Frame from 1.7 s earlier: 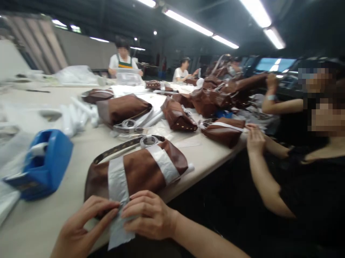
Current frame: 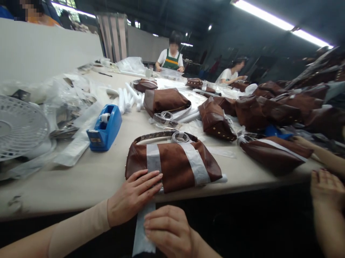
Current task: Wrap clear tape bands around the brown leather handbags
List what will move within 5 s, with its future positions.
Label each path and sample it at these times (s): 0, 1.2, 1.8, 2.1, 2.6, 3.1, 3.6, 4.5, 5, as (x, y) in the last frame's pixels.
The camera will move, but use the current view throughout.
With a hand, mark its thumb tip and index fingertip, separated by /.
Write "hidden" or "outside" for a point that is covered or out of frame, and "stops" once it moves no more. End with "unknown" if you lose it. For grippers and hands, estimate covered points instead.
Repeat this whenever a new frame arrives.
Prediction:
white paper strip: (152, 186) (155, 172) (153, 170) (153, 170) (155, 172) (153, 170) (156, 167) (154, 166) (154, 164)
left hand: (151, 194)/(163, 186) (145, 201)/(152, 201) (141, 199)/(153, 185) (141, 193)/(151, 178) (150, 192)/(153, 186) (147, 171)/(147, 164) (156, 181)/(156, 178) (152, 193)/(163, 189) (151, 194)/(164, 185)
right hand: (154, 239)/(146, 236) (158, 185)/(159, 184) (154, 165)/(157, 168) (159, 168)/(159, 170) (163, 178)/(162, 177) (163, 172)/(163, 174) (159, 165)/(160, 166) (159, 161)/(161, 158) (157, 164)/(160, 160)

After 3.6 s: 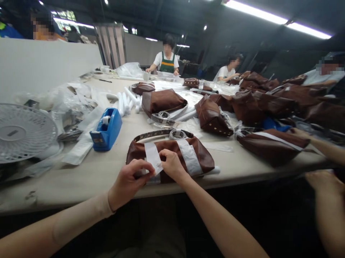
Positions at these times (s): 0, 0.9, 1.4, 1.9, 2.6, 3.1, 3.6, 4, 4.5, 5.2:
white paper strip: (154, 161) (152, 161) (152, 159) (152, 158) (152, 160) (148, 161) (147, 153) (147, 148) (146, 150) (149, 160)
piece of clear tape: hidden hidden hidden hidden hidden hidden hidden (91, 135) (86, 135) (150, 182)
left hand: (153, 171)/(152, 169) (150, 184)/(160, 179) (149, 185)/(161, 176) (150, 185)/(161, 176) (145, 184)/(156, 175) (144, 184)/(153, 175) (147, 185)/(153, 178) (146, 186)/(152, 181) (142, 185)/(150, 181) (141, 185)/(153, 174)
right hand: (157, 160)/(158, 161) (157, 157)/(159, 154) (155, 160)/(158, 156) (157, 159)/(159, 157) (157, 157)/(160, 156) (118, 123)/(121, 126) (92, 125)/(98, 127) (91, 135)/(97, 136) (86, 138)/(97, 141) (151, 187)/(151, 188)

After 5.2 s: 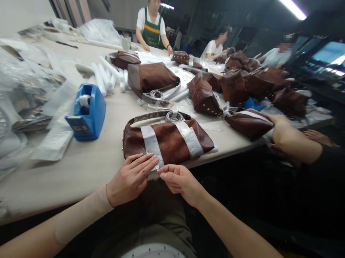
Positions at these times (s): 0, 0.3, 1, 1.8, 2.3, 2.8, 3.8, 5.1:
piece of clear tape: (157, 169) (159, 169) (161, 176) hidden hidden hidden hidden hidden
left hand: (145, 172)/(160, 161) (144, 174)/(161, 164) (146, 173)/(161, 166) (145, 177)/(158, 169) unknown
right hand: (161, 174)/(158, 174) (161, 170)/(158, 172) (162, 177)/(163, 180) (159, 173)/(160, 184) (212, 164)/(206, 167) (232, 147)/(224, 137) (184, 133)/(184, 120) (199, 126)/(194, 130)

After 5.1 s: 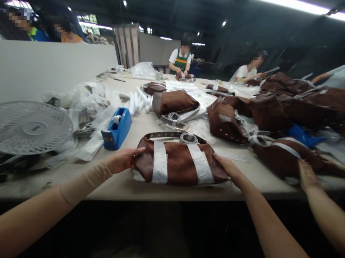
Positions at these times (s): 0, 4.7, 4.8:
brown leather handbag with white bands: (180, 163) (163, 86) (163, 86)
brown leather handbag: (226, 121) (174, 156) (170, 160)
left hand: (148, 150)/(150, 152) (166, 165)/(179, 138) (161, 166)/(177, 137)
right hand: (213, 153)/(208, 156) (224, 168)/(234, 142) (208, 181)/(218, 138)

